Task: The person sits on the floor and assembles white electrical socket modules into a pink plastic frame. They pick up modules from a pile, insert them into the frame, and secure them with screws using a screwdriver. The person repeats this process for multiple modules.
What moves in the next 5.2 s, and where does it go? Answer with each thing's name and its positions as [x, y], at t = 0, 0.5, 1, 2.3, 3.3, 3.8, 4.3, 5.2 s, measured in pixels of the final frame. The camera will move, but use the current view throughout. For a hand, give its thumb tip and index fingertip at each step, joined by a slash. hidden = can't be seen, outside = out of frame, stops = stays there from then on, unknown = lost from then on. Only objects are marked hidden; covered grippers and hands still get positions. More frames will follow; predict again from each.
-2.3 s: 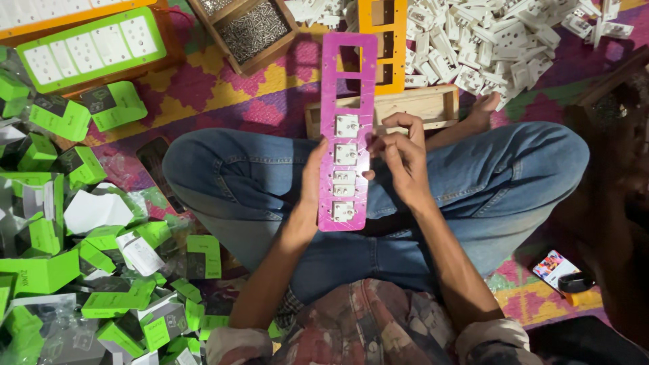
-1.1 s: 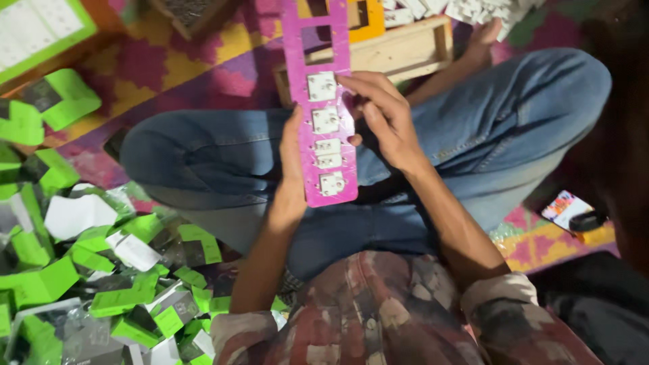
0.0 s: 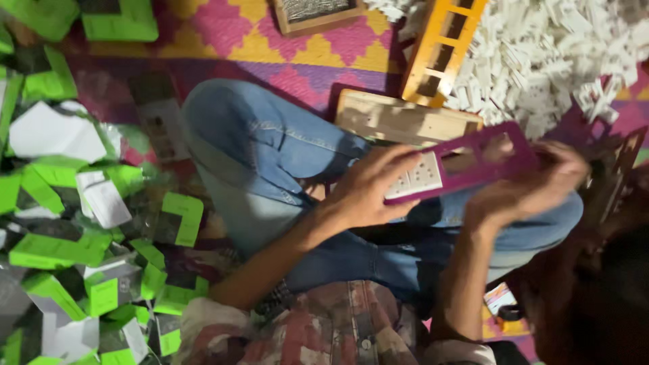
pink plastic frame with white sockets: [431, 172] [380, 184] [389, 176] [399, 179] stops
small metal screw: hidden hidden hidden hidden [445, 196] [431, 194] [421, 196] [419, 192]
left hand: [411, 205]/[414, 160] [389, 202]/[399, 168] [390, 204]/[398, 161] [400, 210]/[410, 168] [401, 209]/[410, 167] [399, 209]/[409, 167] [400, 208]/[415, 167] [402, 206]/[421, 172]
right hand: [567, 172]/[548, 151] [344, 7]/outside outside [474, 174]/[472, 168] [455, 192]/[459, 192] [439, 195]/[440, 187] [431, 197]/[431, 190] [433, 191]/[431, 187]

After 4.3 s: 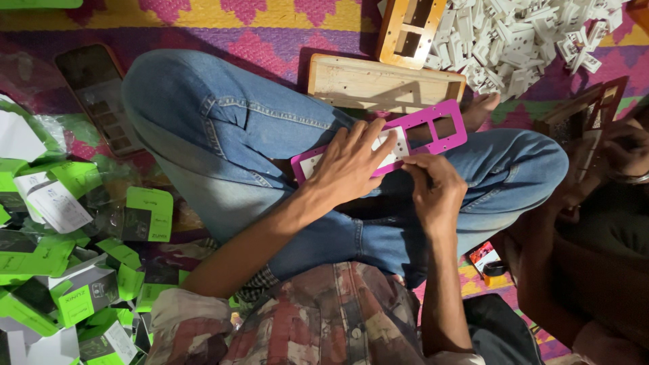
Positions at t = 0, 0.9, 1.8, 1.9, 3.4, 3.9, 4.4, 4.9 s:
pink plastic frame with white sockets: [380, 148] [381, 148] [380, 144] [385, 142] outside outside outside outside
left hand: [378, 178]/[392, 132] [380, 176]/[400, 138] [380, 169]/[400, 137] [384, 171]/[402, 139] [177, 56]/[168, 31] [197, 62]/[183, 39] [200, 60]/[190, 36] [175, 47]/[188, 30]
right hand: [411, 164]/[411, 156] [413, 158]/[411, 154] [399, 174]/[402, 157] [410, 169]/[415, 154] unknown

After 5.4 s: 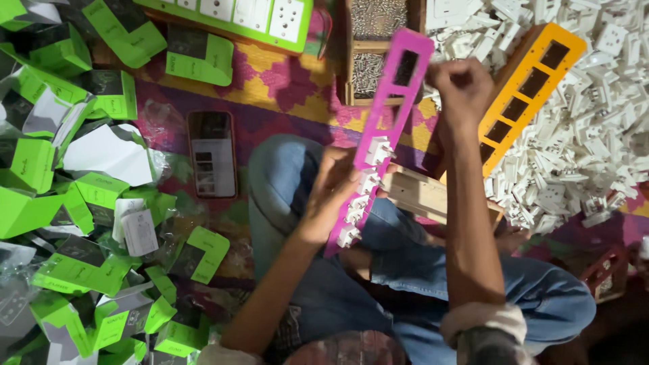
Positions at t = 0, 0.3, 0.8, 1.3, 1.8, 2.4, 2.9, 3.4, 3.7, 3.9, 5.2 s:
pink plastic frame with white sockets: [378, 145] [437, 194] [472, 242] [467, 239] [469, 241] [470, 241] [470, 242] [473, 244] [472, 239] [473, 238] [477, 240]
left hand: [359, 173]/[359, 157] [419, 207]/[422, 194] [459, 249]/[455, 236] [454, 247]/[451, 236] [455, 248]/[450, 240] [455, 249]/[451, 238] [456, 250]/[450, 243] [454, 249]/[451, 243] [451, 242]/[452, 235] [449, 239]/[450, 232] [449, 241]/[449, 238]
right hand: [438, 68]/[444, 72] [486, 190]/[486, 186] [484, 250]/[491, 248] [482, 245]/[487, 246] [481, 247]/[489, 245] [482, 250]/[492, 247] [481, 250]/[493, 249] [490, 242]/[512, 239] [478, 245]/[493, 247] stops

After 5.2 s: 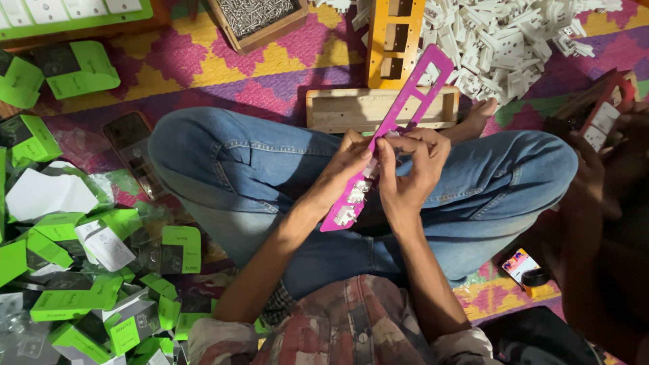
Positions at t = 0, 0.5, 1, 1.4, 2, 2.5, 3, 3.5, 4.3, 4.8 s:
right hand: [382, 142]/[394, 141] [384, 144]/[395, 140] [383, 146]/[394, 138] [380, 142]/[395, 138] [384, 137]/[403, 119] [397, 131]/[406, 122] [387, 143]/[400, 127] [401, 128]/[409, 116] [394, 131]/[407, 121] [389, 140]/[398, 126]

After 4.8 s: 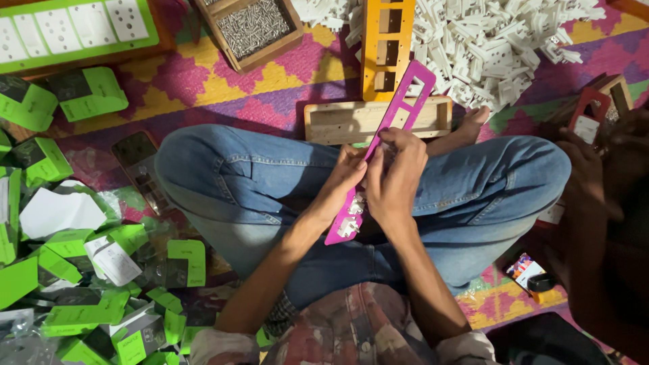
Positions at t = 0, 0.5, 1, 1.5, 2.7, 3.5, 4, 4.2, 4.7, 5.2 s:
pink plastic frame with white sockets: [381, 152] [381, 153] [383, 155] [382, 154] [386, 153] [401, 166] [379, 167] [374, 169] [376, 171] [370, 172]
white switch module: hidden hidden hidden hidden hidden hidden hidden hidden [439, 56] [464, 60]
left hand: [363, 165]/[366, 157] [362, 165]/[367, 155] [362, 165]/[368, 155] [360, 161]/[368, 152] [362, 166]/[364, 164] [386, 198]/[393, 138] [376, 195]/[380, 138] [379, 195]/[378, 138] [384, 198]/[381, 137] [381, 202]/[381, 138]
right hand: [380, 151]/[387, 137] [377, 150]/[386, 136] [382, 147]/[388, 132] [375, 152]/[386, 138] [431, 147]/[426, 133] [509, 181]/[480, 150] [461, 168]/[466, 166] [490, 155]/[490, 158] [436, 67]/[448, 43] [455, 73]/[462, 51]

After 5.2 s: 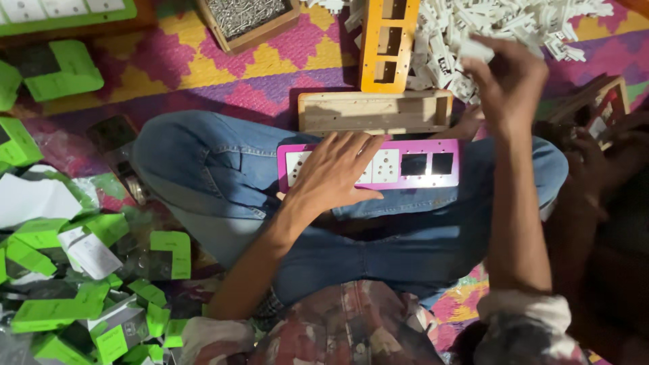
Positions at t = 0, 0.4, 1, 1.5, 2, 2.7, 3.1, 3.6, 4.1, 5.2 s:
white switch module: [476, 51] [416, 170] [414, 163] [410, 161] hidden hidden hidden [410, 169] stops
left hand: [380, 199]/[382, 132] [383, 196]/[383, 135] [380, 195]/[380, 135] [393, 189]/[416, 154] [395, 188]/[403, 158] [387, 188]/[398, 164] [386, 189]/[391, 170] [384, 184]/[411, 160] stops
right hand: [465, 64]/[475, 40] [422, 166]/[421, 151] [414, 178]/[431, 162] [413, 182]/[419, 169] [341, 96]/[340, 85] [245, 4]/outside outside [423, 147]/[430, 142] [418, 158]/[423, 151] [419, 160]/[422, 150]

